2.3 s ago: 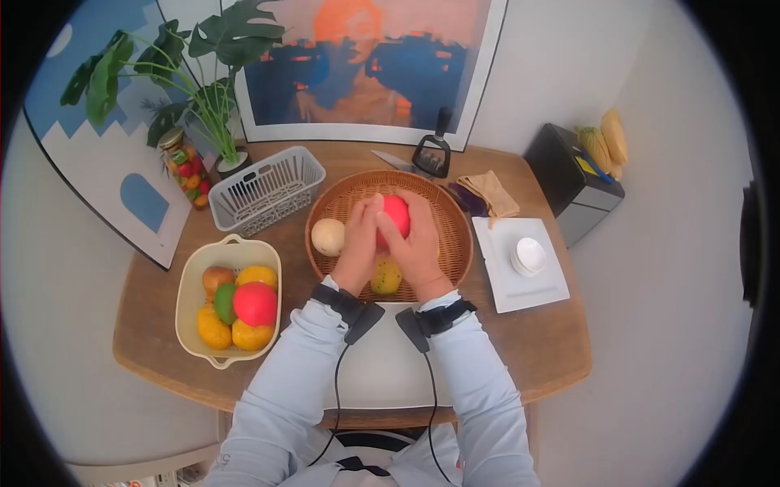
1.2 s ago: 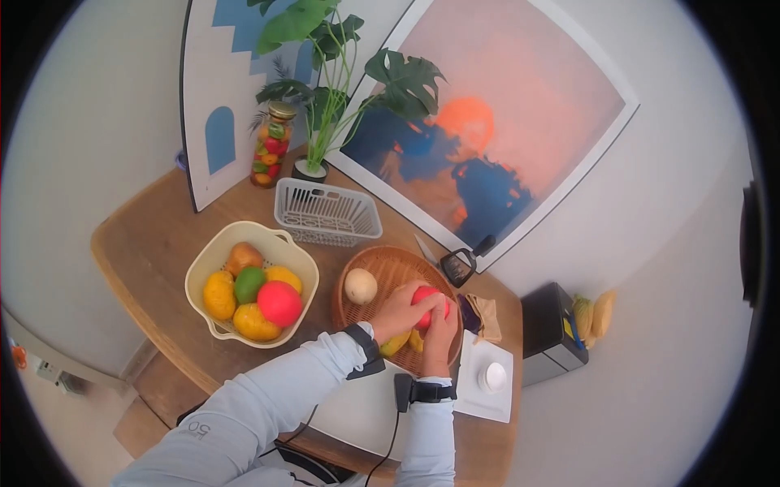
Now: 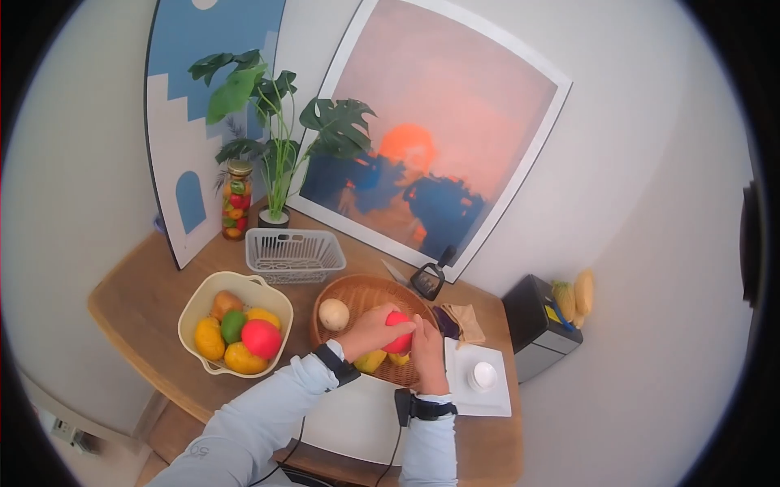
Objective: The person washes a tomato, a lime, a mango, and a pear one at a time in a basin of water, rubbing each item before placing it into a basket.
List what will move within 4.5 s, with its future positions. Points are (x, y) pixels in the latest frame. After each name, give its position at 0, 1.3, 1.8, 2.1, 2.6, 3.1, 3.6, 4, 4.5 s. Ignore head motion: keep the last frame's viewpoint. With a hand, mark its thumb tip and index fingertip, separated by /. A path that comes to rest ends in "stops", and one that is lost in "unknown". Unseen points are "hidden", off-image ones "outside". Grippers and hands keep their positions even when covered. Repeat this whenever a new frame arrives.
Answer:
red tomato: (399, 332) (368, 432) (380, 423) (370, 422) (354, 426) (338, 420) (354, 418) (360, 418) (369, 415)
left hand: (412, 328)/(400, 318) (357, 441)/(347, 420) (369, 437)/(371, 417) (368, 442)/(373, 424) (360, 429)/(366, 405) (353, 416)/(372, 393) (350, 423)/(366, 397) (359, 426)/(373, 400) (368, 431)/(378, 409)
right hand: (417, 317)/(408, 330) (363, 432)/(369, 415) (377, 426)/(385, 412) (366, 439)/(369, 420) (364, 447)/(355, 423) (342, 435)/(338, 406) (358, 434)/(358, 413) (359, 441)/(364, 414) (367, 432)/(372, 407)

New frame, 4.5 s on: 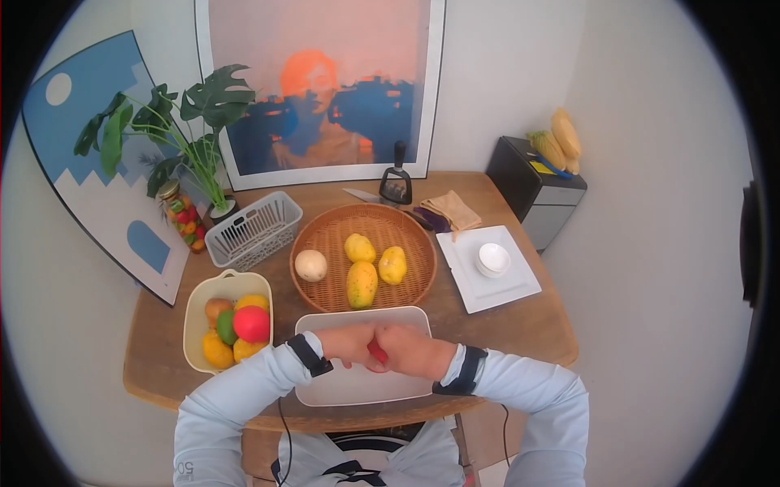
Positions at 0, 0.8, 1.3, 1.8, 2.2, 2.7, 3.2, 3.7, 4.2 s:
red tomato: (378, 352) (378, 370) (372, 371) (378, 366) (375, 358) (372, 361) (378, 369) (375, 357) (377, 382)
left hand: (382, 369)/(387, 341) (371, 375)/(373, 363) (387, 375)/(390, 364) (386, 382)/(391, 342) (376, 372)/(385, 333) (374, 375)/(378, 335) (380, 364)/(391, 330) (387, 359)/(393, 331) (376, 376)/(373, 365)
right hand: (384, 371)/(378, 342) (375, 378)/(365, 352) (383, 388)/(377, 360) (389, 379)/(385, 360) (379, 373)/(372, 342) (378, 378)/(373, 343) (380, 383)/(376, 357) (377, 373)/(368, 345) (376, 396)/(374, 370)

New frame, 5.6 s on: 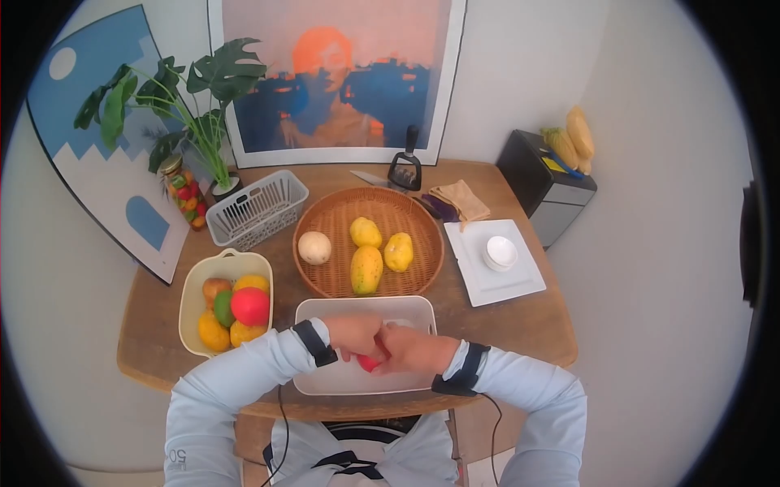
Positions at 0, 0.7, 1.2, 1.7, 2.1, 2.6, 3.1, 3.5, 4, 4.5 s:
red tomato: (373, 356) (426, 259) (424, 249) stops
red tomato: (250, 306) (250, 306) (250, 306) (264, 310) (257, 289) (381, 360) (375, 350) (387, 340) (399, 342) (370, 344)
left hand: (377, 363)/(383, 338) (377, 307)/(372, 290) (302, 286)/(300, 273) (254, 325)/(262, 294) (260, 307)/(261, 269) (387, 372)/(381, 352) (368, 339)/(368, 338) (371, 340)/(382, 325) (396, 357)/(398, 323) (373, 338)/(371, 329)
right hand: (379, 375)/(377, 336) (414, 275)/(433, 247) (427, 265)/(435, 246) (404, 326)/(406, 314) (421, 333)/(425, 321) (400, 367)/(398, 347) (382, 369)/(377, 343) (380, 348)/(382, 334) (398, 341)/(398, 338) (375, 359)/(369, 326)

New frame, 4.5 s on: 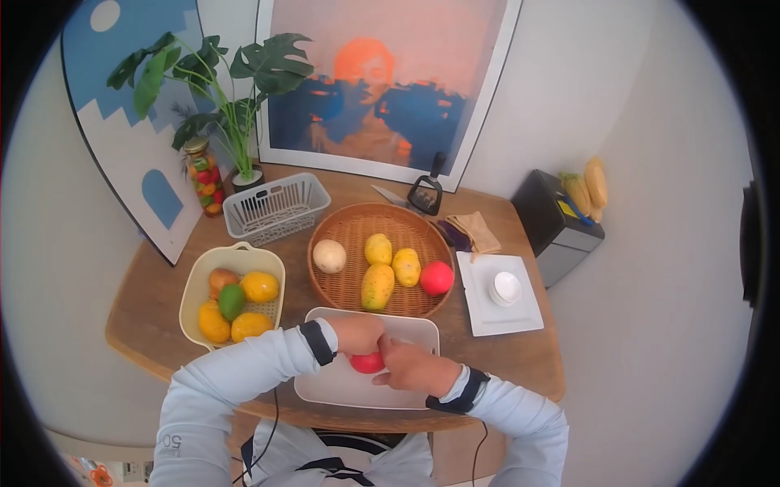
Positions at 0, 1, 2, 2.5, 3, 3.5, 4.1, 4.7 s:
red tomato: (369, 358) (382, 361) (387, 365) (387, 363) (378, 363) (378, 348) (369, 366) (364, 385)
left hand: (377, 354)/(376, 345) (373, 376)/(378, 359) (377, 384)/(380, 368) (370, 387)/(378, 362) (374, 380)/(382, 359) (377, 359)/(380, 342) (377, 367)/(367, 355) (361, 362)/(363, 361)
right hand: (377, 374)/(375, 342) (387, 373)/(384, 346) (385, 384)/(387, 352) (380, 379)/(383, 355) (378, 360)/(378, 349) (375, 365)/(386, 341) (380, 362)/(379, 348) (362, 389)/(372, 380)

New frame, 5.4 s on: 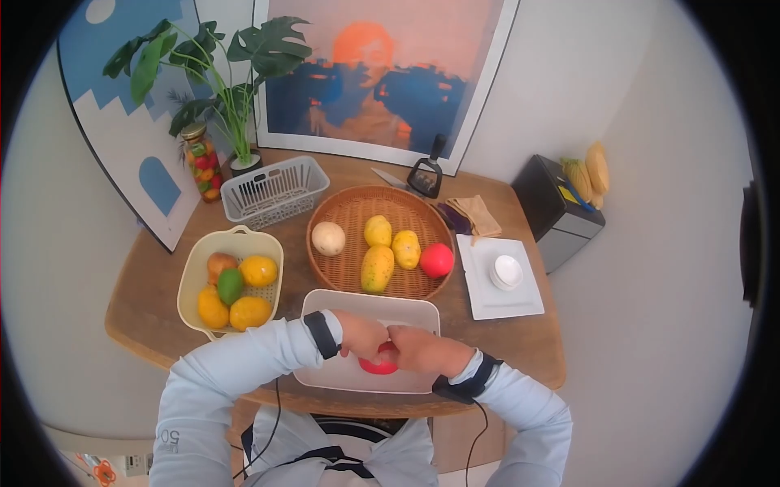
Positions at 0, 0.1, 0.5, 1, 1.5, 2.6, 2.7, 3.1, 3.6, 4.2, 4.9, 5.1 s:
red tomato: (379, 357) (380, 351) (375, 345) (374, 341) (364, 348) (384, 354) (385, 354) (377, 351) (376, 348) (387, 346) stops
left hand: (380, 366)/(376, 352) (383, 356)/(380, 345) (382, 350)/(378, 342) (377, 333)/(370, 329) (366, 347)/(362, 340) (387, 372)/(386, 353) (390, 373)/(388, 353) (369, 367)/(373, 350) (369, 357)/(377, 345) (374, 369)/(381, 347) (371, 353)/(372, 331) (375, 354)/(379, 338)
right hand: (383, 354)/(387, 341) (382, 344)/(384, 335) (379, 336)/(379, 328) (384, 328)/(382, 322) (363, 368)/(364, 338) (387, 361)/(389, 345) (390, 365)/(392, 350) (378, 364)/(383, 337) (382, 359)/(389, 333) (389, 354)/(390, 349) (386, 342)/(391, 338) (381, 346)/(386, 336)

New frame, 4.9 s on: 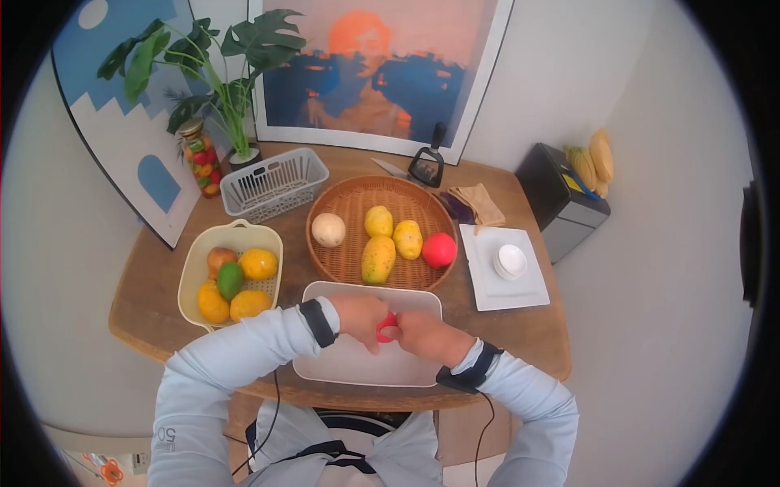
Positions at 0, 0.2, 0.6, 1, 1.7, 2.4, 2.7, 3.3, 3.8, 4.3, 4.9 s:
red tomato: (386, 328) (387, 333) (385, 344) (380, 344) (385, 348) (383, 331) (384, 340) (378, 336) (378, 335) (392, 298) (383, 216)
left hand: (372, 346)/(374, 324) (376, 347)/(380, 330) (378, 349)/(375, 337) (378, 341)/(377, 335) (380, 361)/(383, 343) (376, 335)/(382, 321) (376, 352)/(396, 326) (364, 348)/(381, 321) (373, 339)/(380, 321) (406, 297)/(401, 293) (362, 197)/(375, 204)
right hand: (388, 335)/(393, 330) (383, 339)/(387, 328) (380, 343)/(384, 330) (380, 356)/(382, 331) (386, 341)/(388, 335) (378, 329)/(382, 324) (381, 336)/(388, 334) (384, 334)/(384, 322) (372, 355)/(383, 322) (381, 326)/(395, 282) (373, 209)/(391, 200)

